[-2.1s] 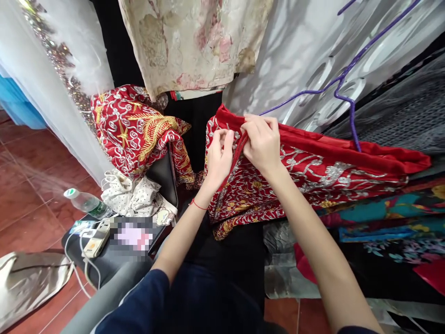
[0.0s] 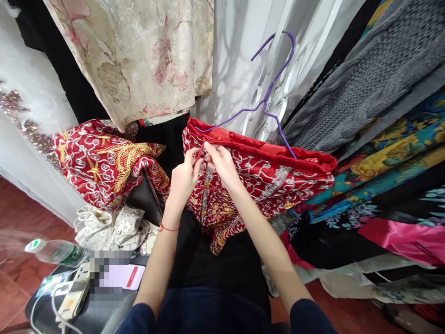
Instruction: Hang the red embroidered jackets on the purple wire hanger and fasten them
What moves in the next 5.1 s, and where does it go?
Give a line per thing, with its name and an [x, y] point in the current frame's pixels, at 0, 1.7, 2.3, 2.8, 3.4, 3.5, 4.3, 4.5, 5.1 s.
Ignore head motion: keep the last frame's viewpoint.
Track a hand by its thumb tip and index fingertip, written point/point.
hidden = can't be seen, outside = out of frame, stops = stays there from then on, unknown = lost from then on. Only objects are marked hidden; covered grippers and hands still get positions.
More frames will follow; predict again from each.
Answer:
red embroidered skirt with drawstring: [254, 181] [249, 181] [247, 179] [250, 173] [248, 174] [248, 176] [236, 173] [241, 174] [252, 169]
left hand: [202, 161]/[202, 153] [191, 156]/[189, 151] [192, 200]/[189, 196] [196, 165]/[199, 166] [204, 154]/[203, 144] [206, 151]/[209, 151] [207, 153]/[211, 154] [211, 154]/[211, 153] [203, 144]/[207, 146]
right hand: [204, 143]/[207, 150] [205, 156]/[210, 166] [205, 158]/[215, 168] [213, 159]/[209, 158] [208, 152]/[201, 153] [210, 156]/[206, 155] [251, 199]/[247, 185] [238, 202]/[240, 198] [213, 136]/[210, 146]

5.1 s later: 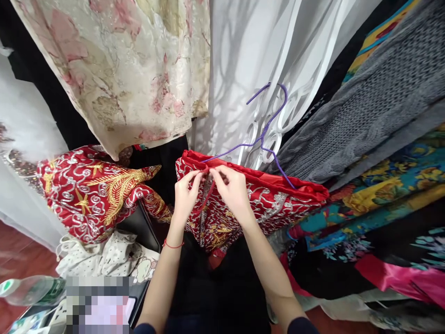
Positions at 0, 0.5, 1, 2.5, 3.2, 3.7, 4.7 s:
red embroidered skirt with drawstring: [252, 204] [249, 206] [248, 203] [240, 210] [238, 202] [234, 204] [237, 208]
left hand: [202, 175]/[206, 174] [197, 184]/[200, 189] [190, 172]/[189, 173] [188, 165]/[187, 165] [196, 166]/[200, 163] [192, 164]/[195, 164] [192, 170]/[191, 164]
right hand: [213, 170]/[209, 178] [221, 174]/[218, 186] [201, 198]/[199, 210] [231, 175]/[227, 177] [282, 189]/[286, 182] [285, 181]/[282, 182] [282, 176]/[284, 175]

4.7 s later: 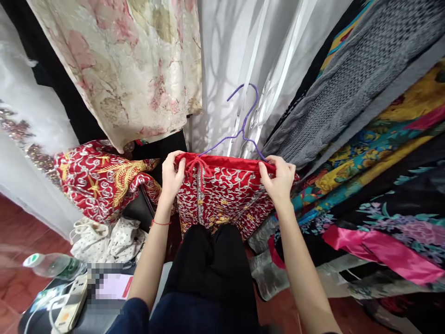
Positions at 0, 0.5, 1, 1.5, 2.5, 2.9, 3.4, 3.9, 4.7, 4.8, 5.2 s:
red embroidered skirt with drawstring: [226, 193] [228, 200] [244, 193] [244, 193] [244, 193] [244, 193] [244, 193] [247, 186] [247, 194] [246, 193] [242, 188]
red jacket with gold embroidery: [103, 180] [102, 184] [76, 214] [156, 190] [133, 209] [169, 192] [186, 218] [199, 194] [199, 205] [200, 201] [194, 205]
left hand: [184, 160]/[184, 156] [122, 198]/[126, 198] [154, 206]/[145, 199] [134, 210]/[137, 210] [143, 220]/[142, 221] [184, 223]/[183, 228] [198, 155]/[199, 154] [215, 119]/[206, 131] [237, 134]/[235, 144] [237, 134]/[232, 145] [215, 159]/[213, 154]
right hand: [260, 163]/[263, 163] [182, 174]/[181, 173] [115, 218]/[96, 193] [178, 149]/[185, 149] unknown

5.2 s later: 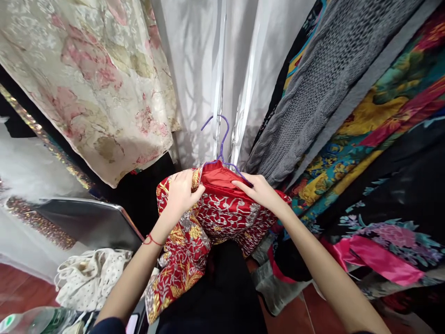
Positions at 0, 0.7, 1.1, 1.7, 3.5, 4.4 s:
red embroidered skirt with drawstring: [229, 212] [229, 210] [222, 216] [217, 221] [229, 215] [229, 215]
red jacket with gold embroidery: [181, 241] [181, 230] [170, 216] [157, 222] [178, 220] [173, 211]
left hand: [199, 184]/[198, 179] [223, 217]/[214, 208] [185, 199]/[167, 205] [156, 201]/[156, 198] unknown
right hand: [235, 182]/[232, 183] [226, 185]/[232, 185] [226, 187]/[233, 186] [232, 192]/[237, 192] [232, 188]/[233, 191] [241, 178]/[239, 181]

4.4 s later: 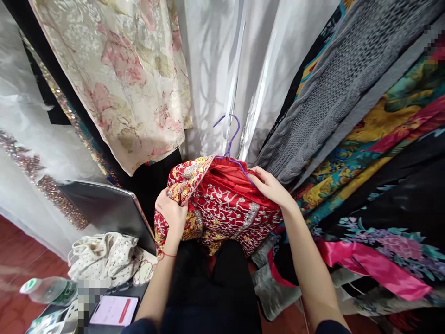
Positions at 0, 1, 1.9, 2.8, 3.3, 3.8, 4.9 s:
red embroidered skirt with drawstring: [233, 208] [224, 211] [240, 210] [222, 207] hidden hidden hidden
red jacket with gold embroidery: [181, 199] [173, 215] [212, 197] [219, 202] [233, 203] [224, 204] [220, 205]
left hand: [187, 194]/[168, 187] [170, 184]/[160, 187] [273, 196]/[265, 201] [249, 218]/[252, 208] [226, 187]/[228, 189] [215, 201]/[213, 199] [183, 174]/[178, 184]
right hand: [248, 174]/[245, 177] [260, 183]/[253, 186] [316, 199]/[308, 205] [279, 191]/[273, 187] [286, 190]/[287, 197] [263, 201]/[269, 189] [264, 179]/[266, 186]

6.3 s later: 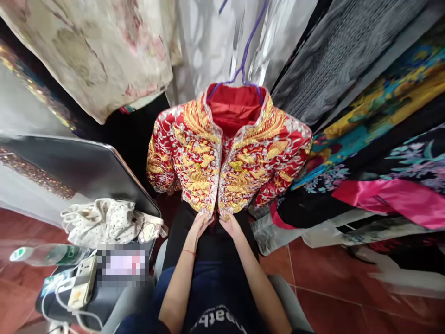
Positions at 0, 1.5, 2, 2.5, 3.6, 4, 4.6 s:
red jacket with gold embroidery: [222, 153] [225, 150] [225, 150] [226, 153] [228, 149] [227, 148] [231, 148]
left hand: [211, 209]/[209, 208] [216, 213]/[215, 210] [216, 215]/[215, 213] [215, 215]/[214, 215] [215, 212]/[212, 209] [217, 212]/[215, 216] [217, 215]/[216, 212]

